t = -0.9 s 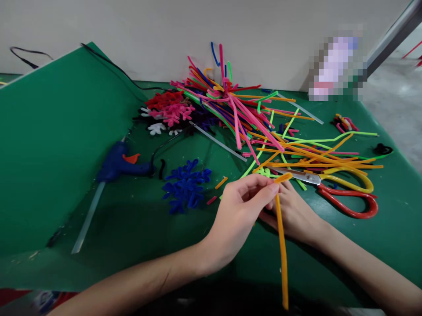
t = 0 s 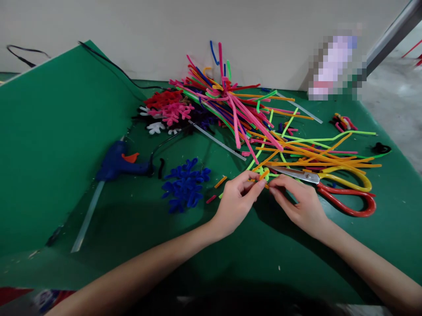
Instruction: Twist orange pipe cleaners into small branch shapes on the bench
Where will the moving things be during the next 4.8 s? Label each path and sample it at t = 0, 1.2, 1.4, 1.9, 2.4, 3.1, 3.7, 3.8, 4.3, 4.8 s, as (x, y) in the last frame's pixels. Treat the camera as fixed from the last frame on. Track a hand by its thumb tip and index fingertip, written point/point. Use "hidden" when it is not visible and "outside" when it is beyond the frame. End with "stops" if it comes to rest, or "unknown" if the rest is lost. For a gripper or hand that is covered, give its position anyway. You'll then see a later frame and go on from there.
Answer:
orange pipe cleaner branch: (265, 178) (276, 188) (273, 186) (271, 189) (268, 188) (269, 190) (269, 187) (269, 187) (271, 191) (267, 187)
left hand: (266, 180)/(263, 186) (273, 189)/(268, 197) (271, 190)/(268, 195) (274, 192)/(272, 202) (269, 190)/(266, 200) (269, 191)/(260, 204) (269, 188)/(261, 204) (270, 188)/(265, 204) (271, 195)/(268, 209) (267, 190)/(258, 207)
right hand: (273, 188)/(268, 189) (282, 189)/(287, 197) (279, 186)/(287, 193) (278, 186)/(282, 194) (279, 188)/(270, 184) (276, 198)/(273, 197) (279, 192)/(275, 195) (279, 193)/(273, 194) (276, 192)/(279, 204) (274, 196)/(269, 195)

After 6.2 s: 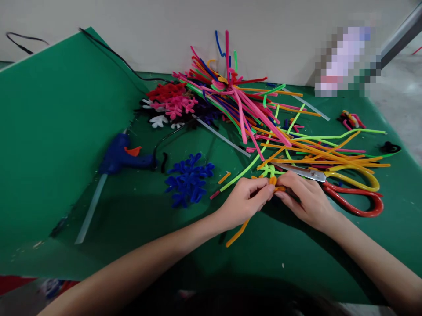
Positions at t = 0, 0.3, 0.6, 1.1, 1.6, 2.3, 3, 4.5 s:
orange pipe cleaner branch: (274, 184) (273, 184) (273, 184) (275, 184) (271, 181) (270, 173) (270, 182) (273, 182)
left hand: (275, 185)/(263, 200) (276, 187)/(266, 205) (277, 184)/(278, 199) (279, 183)/(286, 198) (284, 188)/(270, 190) (278, 181)/(272, 183) (272, 183)/(265, 194) (271, 184)/(269, 196)
right hand: (278, 193)/(274, 190) (281, 191)/(280, 200) (281, 183)/(281, 196) (283, 183)/(276, 185) (295, 191)/(289, 183) (275, 197)/(275, 201) (286, 180)/(278, 177) (279, 182)/(280, 184)

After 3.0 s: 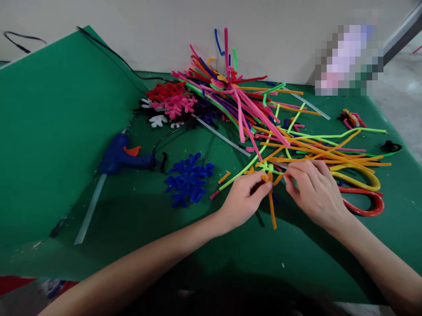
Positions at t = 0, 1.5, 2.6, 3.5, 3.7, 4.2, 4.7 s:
orange pipe cleaner branch: (270, 182) (273, 182) (280, 191) (274, 185) (274, 187) (277, 192) (270, 175)
left hand: (272, 182)/(265, 194) (271, 183)/(269, 196) (279, 194)/(282, 204) (280, 189)/(271, 206) (279, 191)/(269, 208) (285, 202)/(266, 212) (277, 177)/(281, 188)
right hand: (286, 179)/(279, 177) (280, 181)/(280, 183) (285, 187)/(291, 207) (284, 187)/(276, 182) (283, 189)/(276, 187) (280, 192)/(274, 194) (288, 175)/(283, 179)

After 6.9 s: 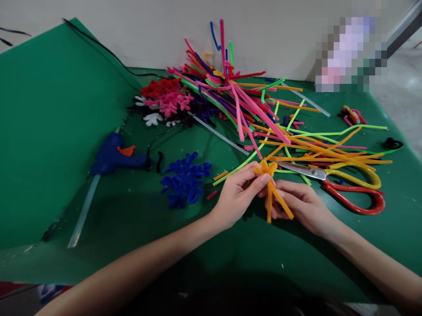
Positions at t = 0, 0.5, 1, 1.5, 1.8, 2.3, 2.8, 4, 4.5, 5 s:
orange pipe cleaner branch: (267, 174) (271, 181) (279, 173) (266, 169) (264, 168) (269, 173) (270, 173) (279, 180) (275, 175) (277, 176)
left hand: (271, 175)/(276, 189) (280, 188)/(274, 198) (285, 193)/(279, 190) (273, 179)/(271, 185) (270, 176)/(269, 183) (270, 181)/(271, 197) (273, 181)/(272, 196) (275, 190)/(273, 205) (271, 179)/(266, 200) (274, 185)/(271, 200)
right hand: (274, 191)/(264, 199) (271, 206)/(286, 215) (280, 193)/(284, 205) (277, 190)/(275, 193) (281, 184)/(275, 183) (285, 180)/(282, 178) (279, 183)/(289, 189) (281, 190)/(286, 195) (280, 192)/(274, 192) (283, 183)/(282, 179)

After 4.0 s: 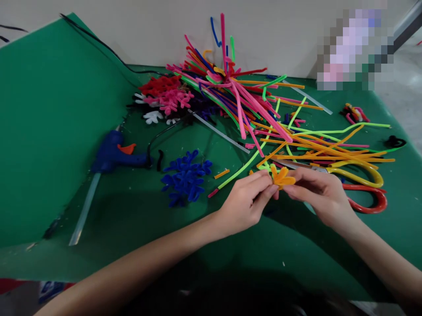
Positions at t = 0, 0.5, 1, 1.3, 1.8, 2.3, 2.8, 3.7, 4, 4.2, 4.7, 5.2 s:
orange pipe cleaner branch: (281, 178) (276, 173) (279, 174) (284, 182) (283, 184) (273, 170) (270, 171) (270, 169) (272, 174) (275, 175) (275, 174) (280, 183)
left hand: (277, 188)/(275, 203) (273, 177)/(267, 198) (276, 183)/(273, 198) (282, 182)/(281, 199) (289, 194)/(279, 199) (277, 178)/(268, 186) (275, 177)/(262, 186) (274, 178)/(269, 189) (274, 179)/(267, 192) (276, 180)/(266, 193) (279, 184)/(271, 194) (280, 193)/(274, 203)
right hand: (282, 188)/(288, 193) (282, 190)/(275, 190) (285, 181)/(283, 177) (295, 170)/(289, 169) (285, 174)/(277, 170) (263, 199)/(265, 200) (285, 184)/(278, 184) (282, 182)/(275, 174) (281, 192)/(273, 184) (284, 193)/(273, 188) (285, 192)/(276, 192) (285, 184)/(278, 179)

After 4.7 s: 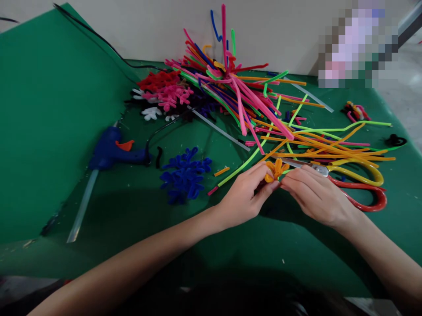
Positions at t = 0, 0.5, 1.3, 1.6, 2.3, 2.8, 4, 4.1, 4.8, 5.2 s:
orange pipe cleaner branch: (276, 171) (281, 180) (289, 157) (269, 189) (266, 209) stops
orange pipe cleaner: hidden hidden hidden hidden hidden (293, 156) (273, 194) (273, 194) (290, 181) (302, 191)
orange pipe cleaner: hidden hidden hidden hidden hidden hidden (209, 160) (209, 159) (236, 177) (236, 177)
left hand: (279, 182)/(271, 192) (281, 191)/(275, 201) (256, 161)/(257, 186) (301, 290)/(269, 271) (299, 284)/(287, 258) (299, 259)/(282, 241) (248, 163)/(259, 149) (242, 156)/(251, 143) (273, 193)/(279, 183) (300, 222)/(288, 186)
right hand: (285, 190)/(276, 190) (286, 182)/(278, 177) (302, 157)/(301, 148) (281, 186)/(280, 178) (295, 168)/(293, 167) (298, 162)/(288, 154) (309, 230)/(305, 242) (325, 200)/(326, 225) (295, 182)/(283, 194) (314, 168)/(304, 181)

